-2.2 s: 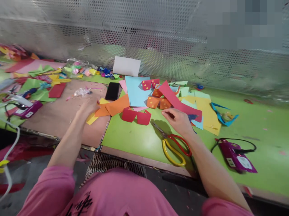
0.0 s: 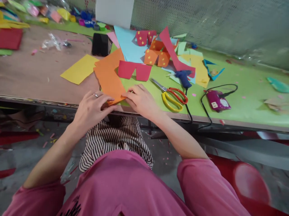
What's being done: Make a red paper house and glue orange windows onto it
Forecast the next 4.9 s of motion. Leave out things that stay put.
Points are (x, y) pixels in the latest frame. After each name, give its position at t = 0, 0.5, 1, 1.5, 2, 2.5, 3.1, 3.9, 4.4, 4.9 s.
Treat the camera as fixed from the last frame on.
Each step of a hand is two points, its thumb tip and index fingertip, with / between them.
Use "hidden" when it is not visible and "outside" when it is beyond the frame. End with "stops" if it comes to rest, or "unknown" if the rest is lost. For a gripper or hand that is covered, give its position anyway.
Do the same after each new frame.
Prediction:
left hand: (114, 104)/(113, 102) (113, 103)/(111, 105) (114, 102)/(108, 103) (111, 102)/(108, 103) (107, 96)/(105, 98) (113, 97)/(117, 96) (100, 102)/(112, 99) (100, 103)/(112, 99) (102, 103)/(111, 96) (108, 105)/(109, 100)
right hand: (124, 98)/(122, 97) (121, 98)/(123, 100) (121, 97)/(124, 98) (121, 97)/(123, 98) (120, 94)/(124, 96) (120, 94)/(125, 96) (121, 94)/(124, 94) (124, 101)/(121, 98) (127, 102)/(124, 96) (128, 101)/(126, 97)

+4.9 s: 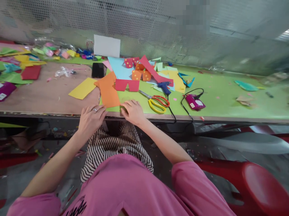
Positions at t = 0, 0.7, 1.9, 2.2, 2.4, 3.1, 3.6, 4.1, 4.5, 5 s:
long orange paper sheet: (109, 94) (111, 98) (117, 108) (120, 118) (115, 120) (111, 118) (112, 119) (104, 112) stops
scissors with red and yellow handles: (152, 99) (152, 99) (149, 128) (148, 128) (144, 123) (143, 118) (143, 117) (142, 131) (141, 144) (141, 142)
left hand: (106, 112)/(107, 109) (110, 113)/(107, 115) (123, 126)/(125, 130) (131, 138)/(131, 142) (132, 139)/(129, 140) (136, 130)/(133, 132) (134, 130)/(133, 132) (126, 113)/(124, 115) stops
right hand: (121, 108)/(120, 106) (129, 107)/(128, 103) (136, 131)/(141, 132) (135, 130)/(141, 129) (132, 129)/(139, 127) (130, 123)/(138, 122) (130, 122)/(138, 122) unknown

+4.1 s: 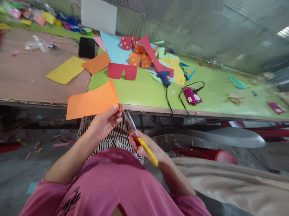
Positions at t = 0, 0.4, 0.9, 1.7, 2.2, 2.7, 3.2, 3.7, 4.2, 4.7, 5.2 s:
long orange paper sheet: (93, 102) (94, 101) (93, 103) (91, 107) (86, 109) (96, 108) (117, 118) (102, 110) (102, 125) (101, 127) (101, 131)
scissors with red and yellow handles: (138, 126) (136, 138) (136, 137) (135, 137) (134, 139) (141, 136) (138, 122) (138, 130) (142, 140) (140, 141) (139, 142)
left hand: (121, 104)/(118, 107) (122, 104)/(120, 107) (120, 105)/(120, 108) (123, 112)/(118, 110) (121, 112)/(118, 110) (121, 128)/(128, 120) (112, 106)/(110, 96) (102, 103)/(101, 98) (103, 128)/(106, 115) (110, 120)/(110, 120) (108, 125)/(111, 124)

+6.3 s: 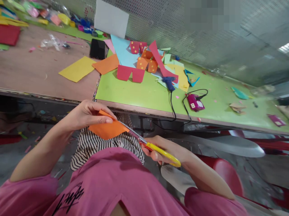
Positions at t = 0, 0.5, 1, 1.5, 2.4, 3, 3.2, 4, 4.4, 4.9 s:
long orange paper sheet: (108, 128) (112, 130) (111, 132) (113, 134) (111, 133) (113, 133) (112, 134) (89, 90) (68, 55) (81, 71)
scissors with red and yellow handles: (147, 143) (147, 146) (146, 147) (145, 147) (144, 145) (143, 146) (143, 146) (140, 101) (119, 91) (127, 91)
thin orange paper strip: hidden hidden hidden hidden hidden hidden hidden (102, 75) (84, 29) (132, 82)
left hand: (113, 122)/(115, 120) (114, 125)/(116, 123) (116, 127)/(118, 125) (117, 130)/(119, 127) (116, 125)/(115, 126) (116, 128)/(118, 129) (117, 129)/(118, 129) (84, 69)/(86, 69) (78, 22)/(72, 21) (124, 72)/(122, 76)
right hand: (144, 155)/(150, 156) (145, 157)/(151, 157) (144, 158)/(151, 159) (143, 159)/(150, 157) (140, 157)/(147, 158) (140, 160)/(147, 159) (141, 160)/(147, 160) (137, 106)/(142, 101) (123, 95)/(123, 88) (137, 77)/(134, 77)

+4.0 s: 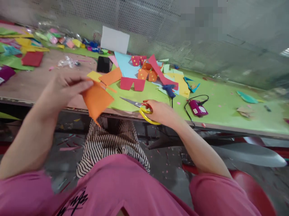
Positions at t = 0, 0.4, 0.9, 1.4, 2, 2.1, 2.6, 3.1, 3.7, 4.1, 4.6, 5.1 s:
long orange paper sheet: (97, 100) (80, 72) (91, 85) (91, 85) (91, 85) (91, 85) (91, 87) (95, 96) (119, 96) (120, 98) (116, 93) (117, 94)
scissors with red and yellow handles: (141, 108) (122, 99) (128, 100) (128, 100) (128, 100) (128, 100) (128, 100) (124, 97) (145, 101) stops
thin orange paper strip: (107, 87) (93, 52) (132, 92) (137, 111) (133, 111) (135, 103) (162, 102) stops
yellow paper rectangle: (94, 77) (94, 77) (94, 77) (94, 77) (94, 77) (94, 77) (89, 81) (90, 84) stops
left hand: (93, 83)/(94, 83) (89, 48)/(85, 47) (126, 84)/(125, 87) (134, 100)/(130, 105) (131, 101)/(129, 108) (123, 95)/(121, 100) (80, 95)/(84, 93) (84, 109)/(88, 108) (130, 111)/(127, 111) (119, 115)/(119, 115) (113, 107)/(113, 109) (112, 106)/(110, 108)
right hand: (139, 113)/(144, 108) (126, 103)/(125, 96) (137, 88)/(135, 88) (140, 110)/(134, 109) (139, 117)/(135, 118) (144, 112)/(140, 112) (136, 108)/(134, 103) (120, 112)/(120, 103) (144, 113)/(141, 104) (130, 114)/(129, 111) (123, 107)/(123, 108) (121, 106)/(123, 107)

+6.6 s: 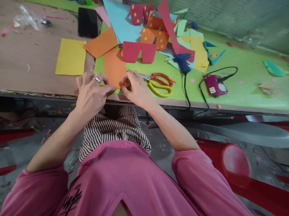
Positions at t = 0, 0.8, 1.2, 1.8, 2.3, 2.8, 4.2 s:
long orange paper sheet: (115, 68) (115, 70) (112, 71) (115, 72) (128, 74) (117, 75) (111, 83)
scissors with red and yellow handles: (151, 80) (151, 80) (151, 80) (151, 80) (151, 80) (151, 80) (156, 135)
left hand: (110, 88)/(113, 90) (95, 96)/(106, 88) (98, 95)/(106, 91) (98, 95)/(102, 88) (114, 93)/(109, 94) (123, 95)/(117, 96) (121, 93)/(111, 94)
right hand: (123, 86)/(120, 83) (130, 93)/(127, 91) (124, 96)/(119, 87) (122, 99)/(118, 88) (134, 100)/(134, 90) (135, 103)/(135, 90) (159, 147)/(146, 137)

